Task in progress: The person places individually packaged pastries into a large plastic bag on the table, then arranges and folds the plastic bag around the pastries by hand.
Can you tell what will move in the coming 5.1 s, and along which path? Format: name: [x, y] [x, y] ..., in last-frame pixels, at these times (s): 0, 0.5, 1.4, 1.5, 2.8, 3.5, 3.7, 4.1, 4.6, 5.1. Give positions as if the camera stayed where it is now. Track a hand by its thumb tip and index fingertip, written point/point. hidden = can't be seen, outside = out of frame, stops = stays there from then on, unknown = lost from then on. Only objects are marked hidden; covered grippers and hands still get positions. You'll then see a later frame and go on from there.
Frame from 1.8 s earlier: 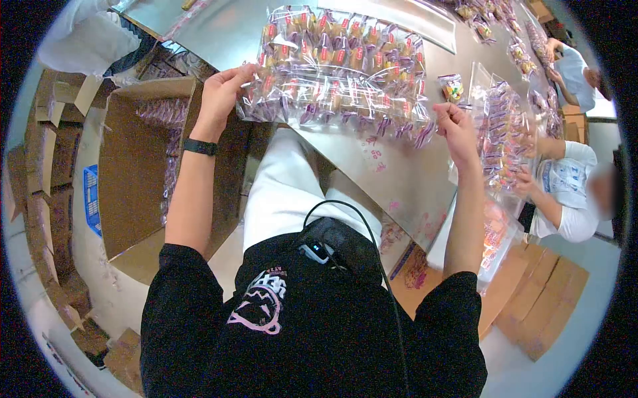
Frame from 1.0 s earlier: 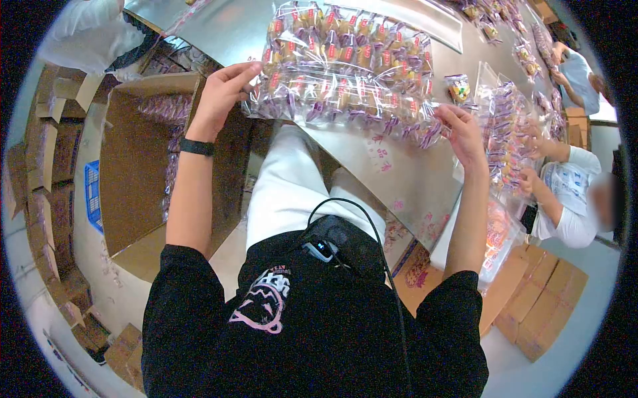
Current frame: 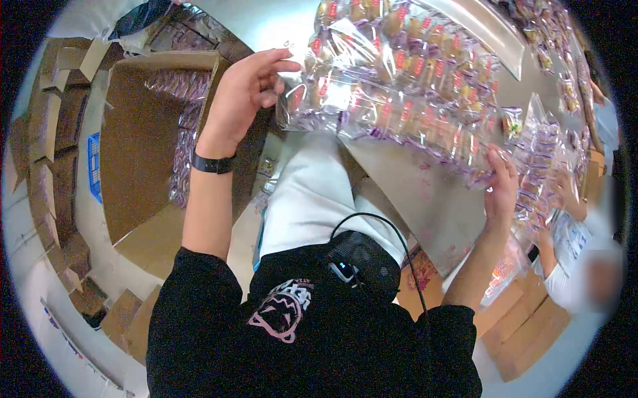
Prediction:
large clear plastic bag of wrapped pastries: [397, 82] [392, 79] [412, 74] [414, 76] [406, 86] [413, 88] [418, 90] [415, 90] [418, 89] [411, 83]
left hand: [269, 54]/[290, 58] [299, 55]/[303, 62] [294, 53]/[296, 58] [297, 54]/[299, 58] [282, 59]/[282, 68] [287, 64]/[283, 69] [285, 61]/[269, 64] [298, 64]/[282, 69] [390, 101]/[314, 87] [374, 88]/[307, 88]
right hand: [492, 154]/[487, 147] [499, 164]/[494, 154] [502, 140]/[495, 138] [499, 139]/[491, 139] [484, 132]/[482, 130] [484, 134]/[494, 141] [483, 134]/[495, 143] [472, 130]/[489, 131] [453, 123]/[487, 110] [467, 123]/[483, 109]

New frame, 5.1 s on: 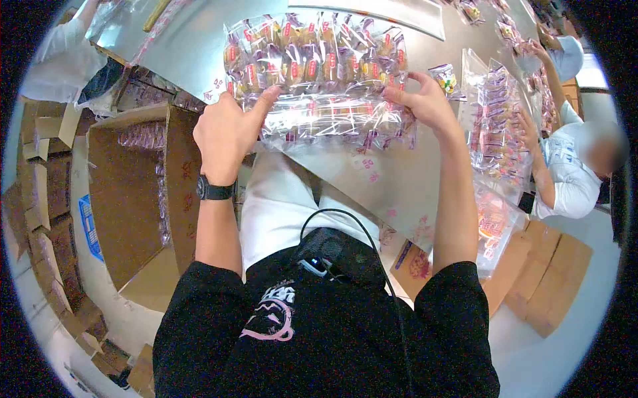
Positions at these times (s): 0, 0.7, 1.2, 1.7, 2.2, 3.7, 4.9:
large clear plastic bag of wrapped pastries: [317, 80] [318, 78] [315, 80] [312, 72] [319, 74] [327, 85] [326, 144]
left hand: [278, 93]/[236, 112] [313, 85]/[218, 83] [301, 84]/[220, 84] [274, 75]/[223, 81] [260, 76]/[224, 76] [239, 119]/[222, 100] [240, 119]/[212, 102]
right hand: [383, 94]/[405, 78] [328, 94]/[414, 75] [334, 89]/[418, 73] [359, 77]/[412, 70] [410, 75]/[398, 81] [389, 139]/[412, 106] [444, 107]/[434, 96]

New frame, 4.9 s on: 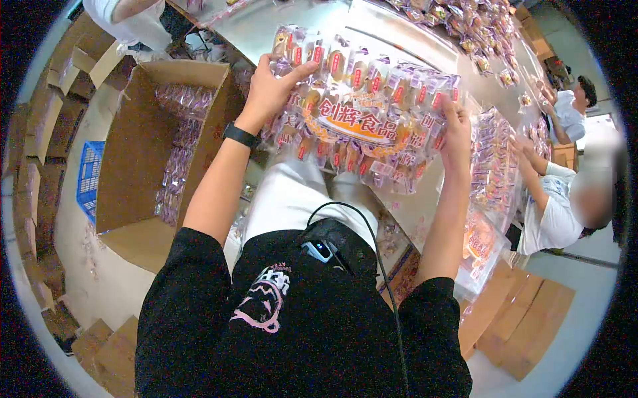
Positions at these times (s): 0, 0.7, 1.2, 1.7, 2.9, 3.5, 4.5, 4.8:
large clear plastic bag of wrapped pastries: [361, 109] [342, 131] [321, 136] [280, 174] [269, 174] [275, 157] [298, 172] [301, 173]
left hand: [311, 67]/[282, 61] [285, 101]/[263, 89] [240, 133]/[237, 122] [235, 157]/[241, 150] [231, 159]/[243, 154] [234, 130]/[249, 127] [224, 129]/[243, 125] [223, 126]/[243, 123]
right hand: [446, 97]/[440, 98] [437, 121]/[433, 112] [399, 113]/[403, 101] [350, 128]/[345, 92] [338, 131]/[338, 121] [351, 134]/[351, 103] [382, 156]/[400, 134] [381, 145]/[384, 127]

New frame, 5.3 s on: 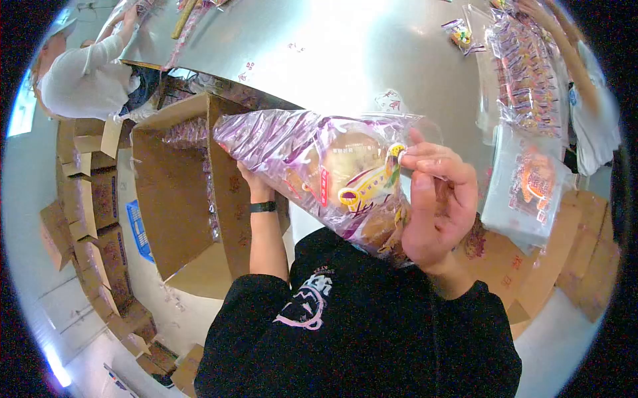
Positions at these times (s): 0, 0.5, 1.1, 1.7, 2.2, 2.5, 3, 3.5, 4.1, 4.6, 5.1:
large clear plastic bag of wrapped pastries: [324, 174] [325, 168] [381, 78] [376, 77] [369, 76] [326, 69] [323, 93] [261, 205] [242, 192] [131, 247] [154, 258]
left hand: [232, 155]/[251, 138] [232, 145]/[247, 135] [301, 40]/[286, 52] [318, 34]/[283, 28] [285, 28]/[267, 24] [209, 56]/[182, 51] [210, 117]/[161, 114] [247, 239]/[185, 228] [260, 250]/[220, 219] [118, 294]/[122, 275] [154, 261]/[151, 262]
right hand: [408, 177]/[416, 164] [390, 193]/[401, 178] [478, 49]/[475, 50] [449, 48]/[459, 53] [493, 29]/[482, 21] [487, 70]/[512, 21] [444, 110]/[497, 53] [402, 178]/[454, 122] [238, 220]/[152, 239] [342, 89]/[339, 70] [324, 118]/[320, 86]

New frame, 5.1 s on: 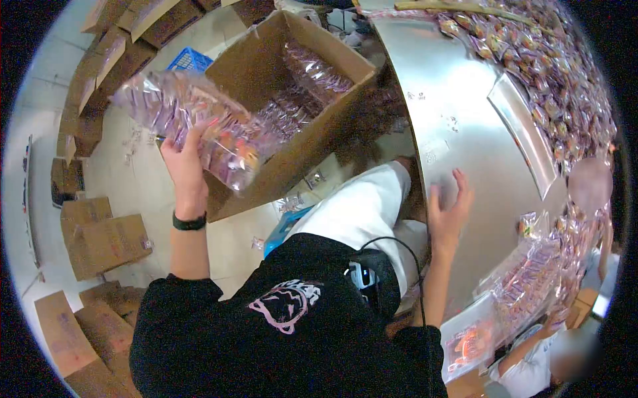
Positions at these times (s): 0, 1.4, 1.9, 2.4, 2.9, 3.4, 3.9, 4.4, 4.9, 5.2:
large clear plastic bag of wrapped pastries: [201, 121] [497, 196] [497, 201] [480, 198] [467, 201] [464, 198] [436, 189] [466, 205] [464, 212] [463, 217]
left hand: [201, 125]/[192, 120] [495, 78]/[498, 82] [528, 100]/[503, 104] [490, 117]/[482, 103] [465, 120]/[462, 107] [469, 122]/[455, 103] [376, 219]/[374, 201] [421, 306]/[426, 295] [488, 247]/[505, 235] [487, 249]/[505, 238]
right hand: [433, 189]/[454, 172] [548, 268]/[550, 247] [567, 244]/[564, 237] [533, 238]/[543, 239] [512, 240]/[526, 236] [519, 232]/[525, 229] [460, 78]/[461, 58] [467, 257]/[483, 249] [476, 262]/[482, 260] [471, 269]/[479, 266]

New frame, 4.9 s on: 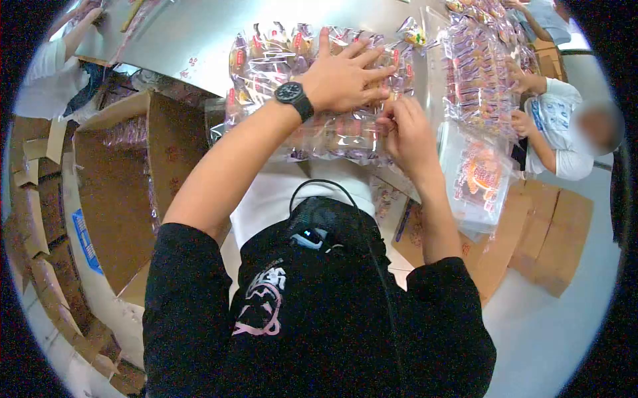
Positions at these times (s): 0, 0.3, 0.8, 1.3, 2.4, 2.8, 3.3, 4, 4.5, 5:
large clear plastic bag of wrapped pastries: [319, 95] [324, 99] [333, 103] [328, 104] [324, 106] [316, 87] [317, 73] [329, 74] [331, 75] [338, 89]
left hand: [383, 94]/[391, 66] [387, 96]/[395, 68] [387, 89]/[392, 58] [250, 144]/[252, 107] [243, 111]/[242, 104] [232, 97]/[236, 95] [211, 116]/[203, 95] [207, 103]/[204, 95] [210, 94]/[206, 82] [201, 106]/[198, 95]
right hand: [385, 121]/[387, 113] [389, 131]/[391, 122] [376, 195]/[372, 187] [395, 195]/[402, 188] [411, 129]/[398, 98] [312, 99]/[297, 71] [352, 140]/[348, 72] [387, 196]/[382, 179] [408, 203]/[413, 192] [398, 228]/[400, 218]

